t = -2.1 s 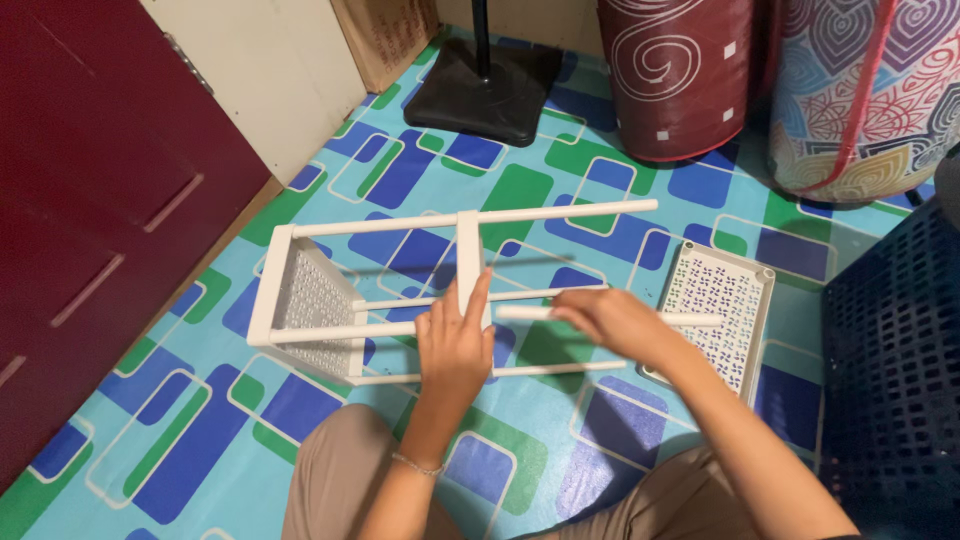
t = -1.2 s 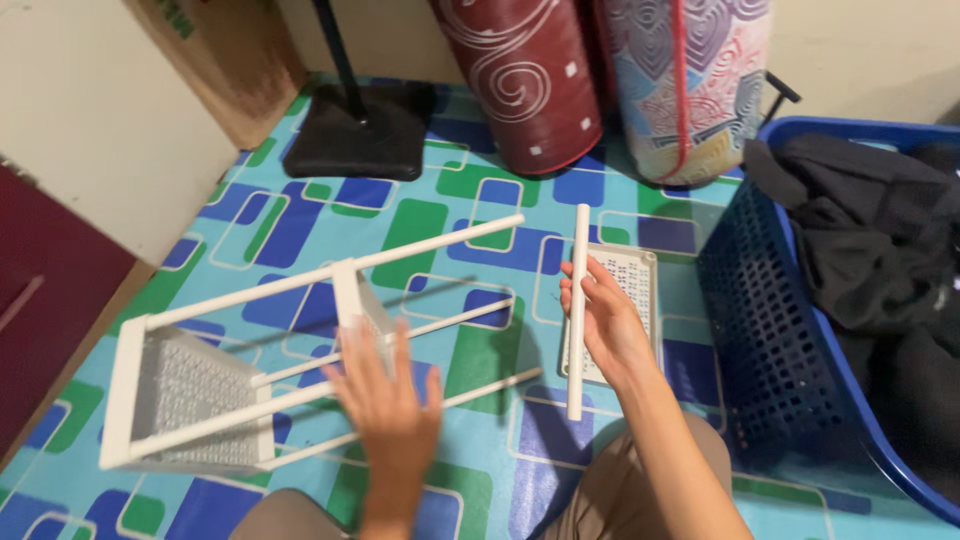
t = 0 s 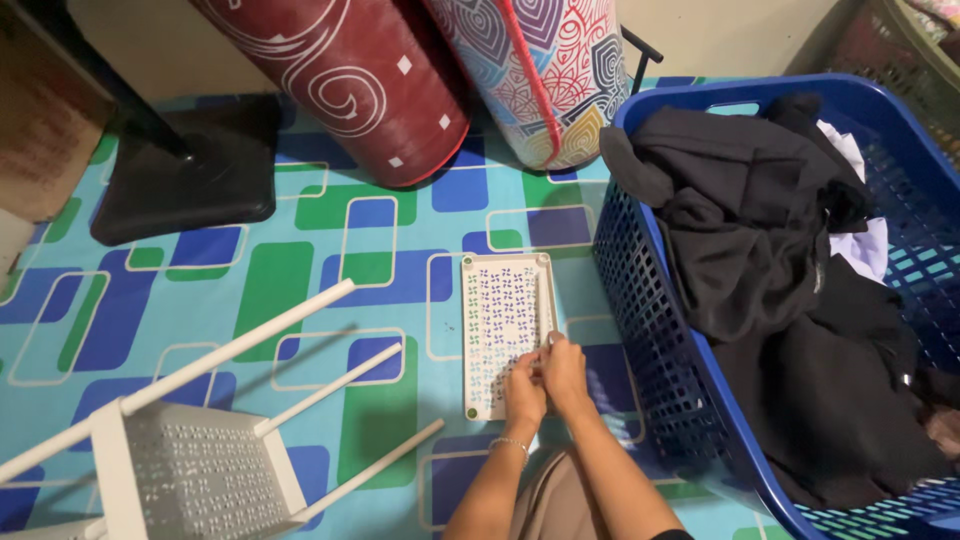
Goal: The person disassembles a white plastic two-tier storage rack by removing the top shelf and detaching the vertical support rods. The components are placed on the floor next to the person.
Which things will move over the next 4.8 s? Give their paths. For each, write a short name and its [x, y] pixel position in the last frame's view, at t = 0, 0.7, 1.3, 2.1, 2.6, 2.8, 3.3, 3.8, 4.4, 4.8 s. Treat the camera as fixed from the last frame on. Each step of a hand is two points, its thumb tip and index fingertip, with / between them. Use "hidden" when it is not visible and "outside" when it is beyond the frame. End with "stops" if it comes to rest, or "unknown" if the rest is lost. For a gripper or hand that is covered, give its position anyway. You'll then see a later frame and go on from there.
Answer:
white plastic rack frame: [165, 480] [165, 480] [165, 480] [123, 522] [131, 518] [135, 514] [131, 516] [138, 520] [141, 524] outside
white plastic rod: [240, 345] [240, 345] [240, 345] [294, 377] [313, 380] [310, 384] [314, 377] [327, 368] [376, 394] [431, 381]
left hand: [539, 377]/[541, 354] [535, 366]/[539, 357] [467, 379]/[459, 341] [191, 514]/[109, 457] [176, 486]/[109, 458] [171, 487]/[122, 448] [164, 488]/[109, 448] [161, 486]/[102, 451] [174, 477]/[107, 446] [169, 508]/[83, 485]
right hand: [547, 347]/[550, 346] [547, 352]/[552, 332] [507, 355]/[499, 321] [216, 433]/[175, 412] [255, 433]/[237, 414] [244, 432]/[229, 418] [248, 424]/[256, 414] [261, 409]/[267, 388] [354, 370]/[331, 372] [418, 371]/[419, 351]

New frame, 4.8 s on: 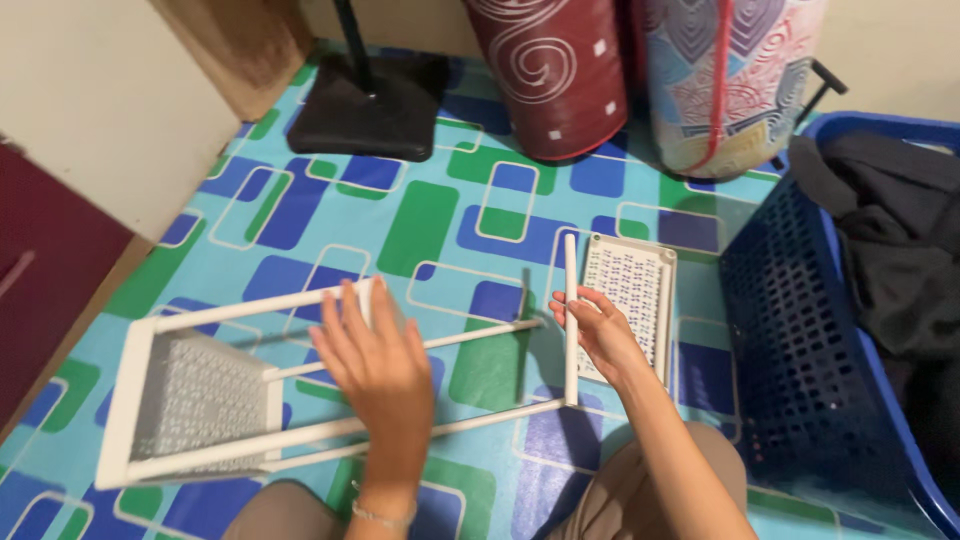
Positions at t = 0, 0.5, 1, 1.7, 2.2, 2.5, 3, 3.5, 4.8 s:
white plastic rack frame: [247, 387] [282, 379] [282, 379] [282, 379] [282, 379] [282, 379] [295, 355] [324, 346] [349, 329]
white plastic rod: [571, 320] [624, 321] [649, 317] [654, 312] [650, 321] stops
left hand: [414, 323]/[381, 280] [628, 354]/[625, 342] [634, 343]/[634, 336] [643, 341]/[644, 343] [549, 352]/[549, 323] [461, 432]/[475, 393] [400, 407]/[370, 387] [401, 421]/[345, 376] [431, 405]/[419, 344]
right hand: [574, 303]/[572, 290] [627, 310]/[640, 292] [650, 324]/[669, 302] [648, 328]/[673, 307] [637, 332]/[650, 297] [576, 338]/[575, 300] [400, 429]/[401, 405] [381, 351]/[389, 348] [412, 309]/[412, 275]

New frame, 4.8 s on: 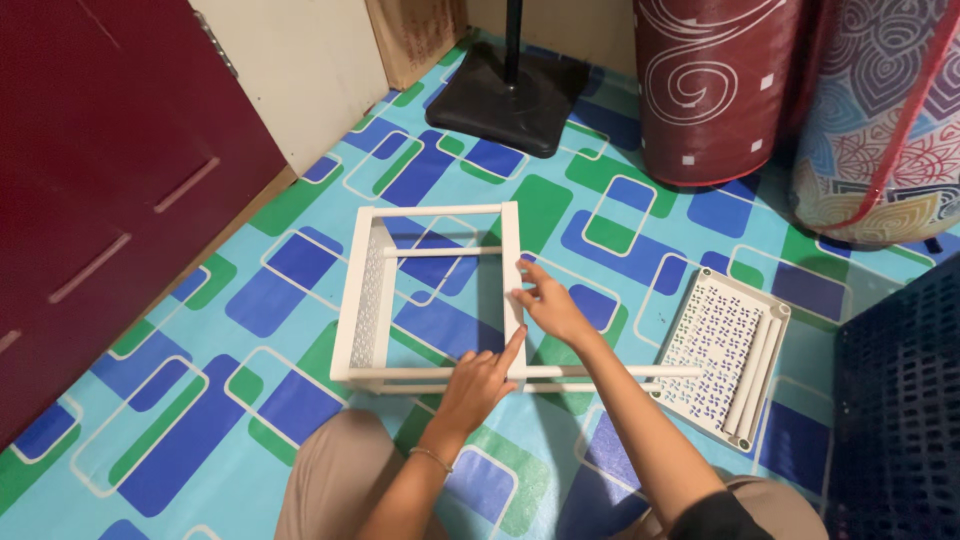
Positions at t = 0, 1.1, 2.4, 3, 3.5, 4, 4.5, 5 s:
white plastic rack frame: [435, 300] [412, 313] [415, 298] [416, 298] [406, 292] stops
white plastic rod: [593, 387] [593, 387] [593, 387] [646, 358] [625, 336] [631, 342] [634, 339] [636, 348]
white plastic rod: [612, 370] [652, 299] [629, 238] [612, 224] stops
left hand: [515, 388]/[520, 327] [516, 316]/[523, 266] [527, 235]/[518, 211] [549, 360]/[539, 288] [526, 343]/[522, 275] [526, 344]/[520, 278] stops
right hand: [515, 292]/[520, 261] [541, 304]/[545, 288] [553, 278]/[546, 243] [555, 341]/[556, 296] [595, 350]/[595, 321] [569, 351]/[570, 328] [574, 348]/[576, 330] [581, 348]/[581, 356]

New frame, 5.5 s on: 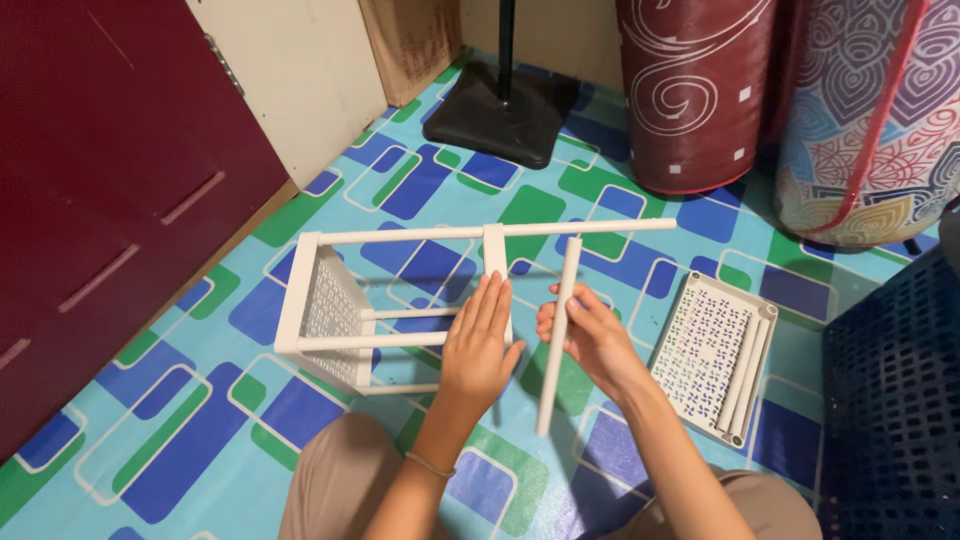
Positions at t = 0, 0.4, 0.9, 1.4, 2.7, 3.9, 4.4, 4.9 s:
white plastic rod: [558, 336] [576, 312] [622, 330] [698, 346] [723, 359] [662, 319] stops
left hand: [521, 343]/[505, 280] [579, 380]/[555, 339] [609, 354]/[625, 371] [699, 384]/[701, 385] [716, 392]/[715, 374] [506, 259]/[477, 211] [505, 266]/[487, 224] [505, 265]/[487, 222]
right hand: [572, 298]/[552, 291] [587, 287]/[579, 277] [625, 348]/[606, 343] [699, 373]/[703, 363] [726, 385]/[750, 379] [528, 249]/[524, 222] [531, 243]/[525, 230] [529, 241]/[527, 234]

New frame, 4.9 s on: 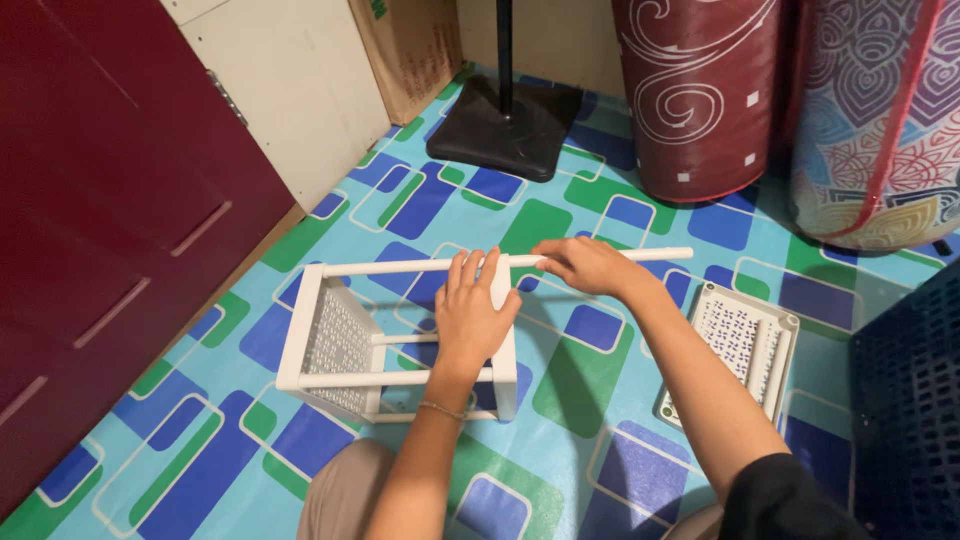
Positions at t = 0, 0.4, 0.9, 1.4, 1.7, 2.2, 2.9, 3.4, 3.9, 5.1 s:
white plastic rack frame: [398, 337] [396, 334] [397, 337] [398, 341] [399, 340] [402, 339] [403, 337] [386, 351] [368, 347] [388, 346]
white plastic rod: [600, 256] [600, 254] [605, 262] [603, 261] [601, 259] [602, 252] [612, 269] [636, 272] [629, 332] [710, 359]
left hand: [513, 295]/[493, 249] [514, 294]/[492, 249] [514, 296]/[493, 250] [517, 298]/[495, 252] [514, 297]/[492, 252] [515, 296]/[494, 254] [517, 296]/[496, 254] [502, 297]/[478, 254] [543, 307]/[529, 259] [709, 376]/[701, 372]
right hand: [538, 267]/[535, 259] [546, 265]/[559, 254] [545, 268]/[558, 271] [533, 272]/[561, 260] [531, 274]/[571, 272] [540, 265]/[567, 260] [525, 266]/[565, 280] [585, 246]/[595, 247] [656, 257]/[634, 266] [753, 380]/[774, 374]

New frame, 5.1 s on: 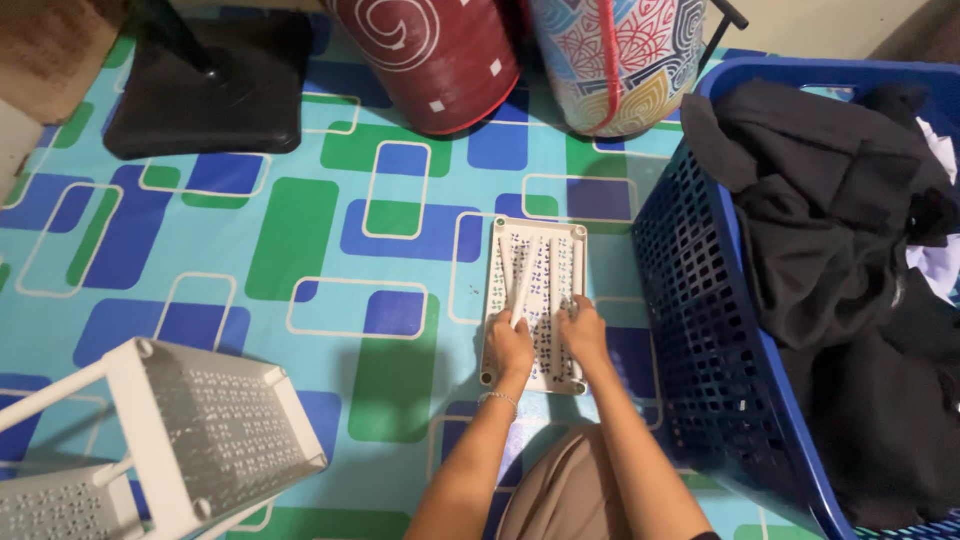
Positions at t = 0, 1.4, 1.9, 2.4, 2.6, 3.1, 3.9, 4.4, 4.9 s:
white plastic rod: [578, 307] [518, 261] [400, 275] [405, 362] [399, 359] [399, 329] [471, 293] [523, 298] [521, 296]
white plastic rod: [555, 307] [506, 266] [393, 296] [385, 335] [395, 341] [392, 336] [466, 295] [515, 301] [516, 299]
white plastic rod: [507, 293] [496, 262] [383, 268] [380, 321] [386, 353] [389, 337] [461, 298] [509, 305] [509, 300]
white plastic rod: [521, 300] [487, 262] [370, 274] [380, 365] [376, 368] [389, 342] [456, 299] [505, 309] [505, 302]
left hand: [523, 320]/[516, 317] [508, 303]/[503, 270] [403, 316]/[393, 289] [392, 353]/[379, 337] [395, 365]/[379, 349] [404, 367]/[396, 352] [467, 313]/[464, 306] [513, 318]/[510, 308] [501, 316]/[494, 284]
right hand: [561, 308]/[578, 292] [515, 270]/[508, 261] [397, 307]/[398, 278] [389, 353]/[386, 329] [386, 360]/[378, 333] [399, 349]/[400, 339] [471, 306]/[487, 281] [525, 305]/[528, 283] [536, 314]/[536, 295]

